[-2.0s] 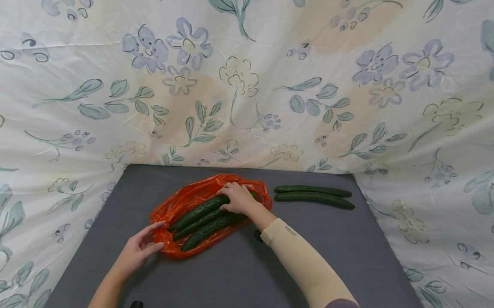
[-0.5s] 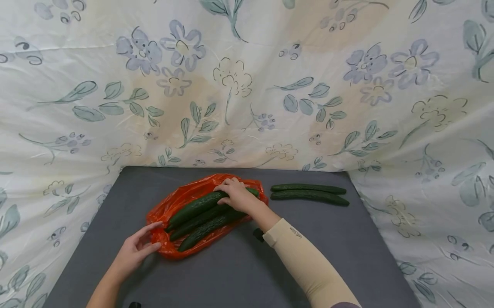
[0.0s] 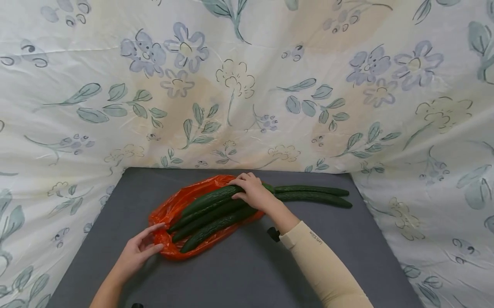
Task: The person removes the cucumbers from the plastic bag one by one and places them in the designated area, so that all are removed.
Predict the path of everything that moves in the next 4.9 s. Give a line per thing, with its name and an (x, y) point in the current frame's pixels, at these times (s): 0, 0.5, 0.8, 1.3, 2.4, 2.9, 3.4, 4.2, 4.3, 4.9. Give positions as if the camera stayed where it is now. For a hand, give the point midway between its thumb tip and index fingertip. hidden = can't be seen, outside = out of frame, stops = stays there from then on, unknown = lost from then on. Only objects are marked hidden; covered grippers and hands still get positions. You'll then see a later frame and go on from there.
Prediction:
green cucumber: (226, 192) (238, 193) (247, 192) (262, 192) (290, 192) (304, 192) (313, 197) (315, 203) stops
right hand: (231, 192) (244, 193) (252, 193) (266, 194) (297, 192) (310, 194) (318, 200) (319, 204) (320, 204) (316, 198)

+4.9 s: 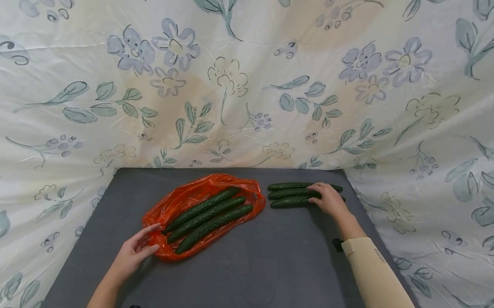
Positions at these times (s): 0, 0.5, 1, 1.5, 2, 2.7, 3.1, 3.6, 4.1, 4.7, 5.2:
right hand: (310, 195) (298, 191) (281, 191) (268, 191) (255, 193) (230, 199) (223, 204) (220, 215) (224, 222) (222, 219) (224, 212)

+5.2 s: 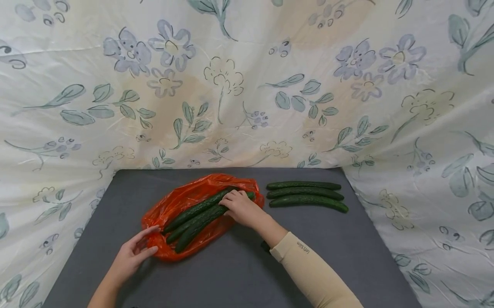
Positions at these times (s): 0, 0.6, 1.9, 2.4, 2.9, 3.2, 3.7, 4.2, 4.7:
green cucumber: (209, 216) (222, 206) (269, 199) (288, 199) (302, 203) (306, 206) stops
right hand: (223, 211) (236, 202) (282, 200) (301, 200) (315, 206) (319, 208) (320, 209) (318, 208) (307, 202)

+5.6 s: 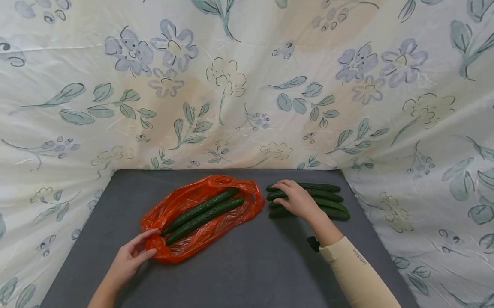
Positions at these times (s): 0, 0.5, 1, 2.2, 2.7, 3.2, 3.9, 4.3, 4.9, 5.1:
green cucumber: (203, 218) (203, 218) (203, 218) (203, 218) (203, 218) (203, 218) (205, 215) (208, 208) (215, 203) (221, 199)
right hand: (275, 196) (263, 192) (240, 197) (213, 210) (214, 213) (216, 214) (217, 213) (220, 206) (227, 201) (233, 197)

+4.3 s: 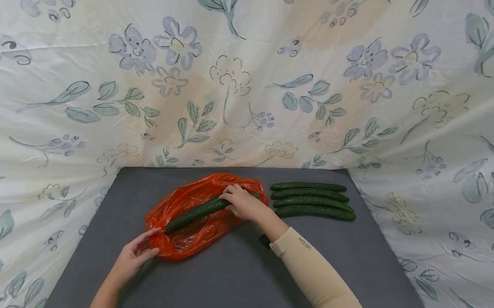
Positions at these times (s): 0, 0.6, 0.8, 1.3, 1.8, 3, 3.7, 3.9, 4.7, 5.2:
green cucumber: (211, 207) (218, 202) (224, 198) (241, 195) (262, 195) (305, 202) (315, 214) (317, 219) stops
right hand: (223, 205) (230, 200) (237, 196) (257, 195) (277, 195) (316, 205) (326, 218) (328, 220) (329, 224) (323, 219)

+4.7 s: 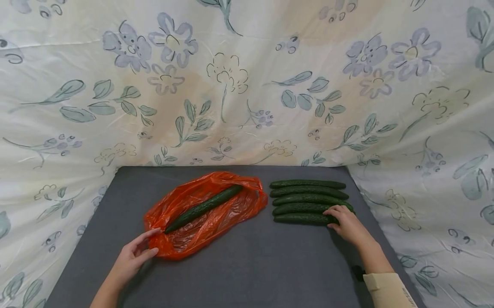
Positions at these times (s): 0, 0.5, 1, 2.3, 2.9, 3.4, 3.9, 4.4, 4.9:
right hand: (328, 222) (322, 217) (307, 208) (251, 198) (222, 198) (212, 201) stops

